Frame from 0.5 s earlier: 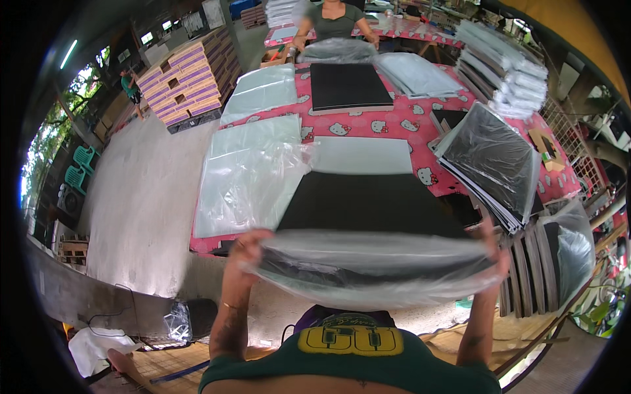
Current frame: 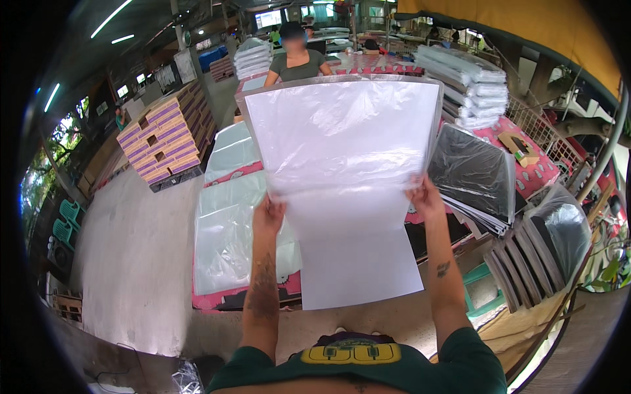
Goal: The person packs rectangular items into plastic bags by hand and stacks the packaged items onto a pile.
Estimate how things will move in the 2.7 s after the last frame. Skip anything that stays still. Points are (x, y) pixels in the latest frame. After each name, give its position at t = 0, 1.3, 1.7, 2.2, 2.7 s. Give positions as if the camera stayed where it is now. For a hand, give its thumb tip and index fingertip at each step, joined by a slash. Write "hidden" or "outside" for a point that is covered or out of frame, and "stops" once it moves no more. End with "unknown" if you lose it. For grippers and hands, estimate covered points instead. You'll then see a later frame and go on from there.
black and white rectangular board: (343, 158) (470, 165) (462, 173) stops
clear plastic bag: (343, 136) (470, 165) (462, 173) stops
clear plastic bag: (237, 234) (237, 234) (255, 237) (324, 251) (342, 251)
left hand: (267, 195)/(270, 189) (415, 184)/(416, 185) (261, 245)/(254, 238) (304, 249)/(303, 238) (311, 208)/(309, 209)
right hand: (425, 175)/(420, 174) (454, 204)/(459, 191) (414, 205)/(417, 194) (333, 241)/(333, 245) (373, 248)/(372, 249)

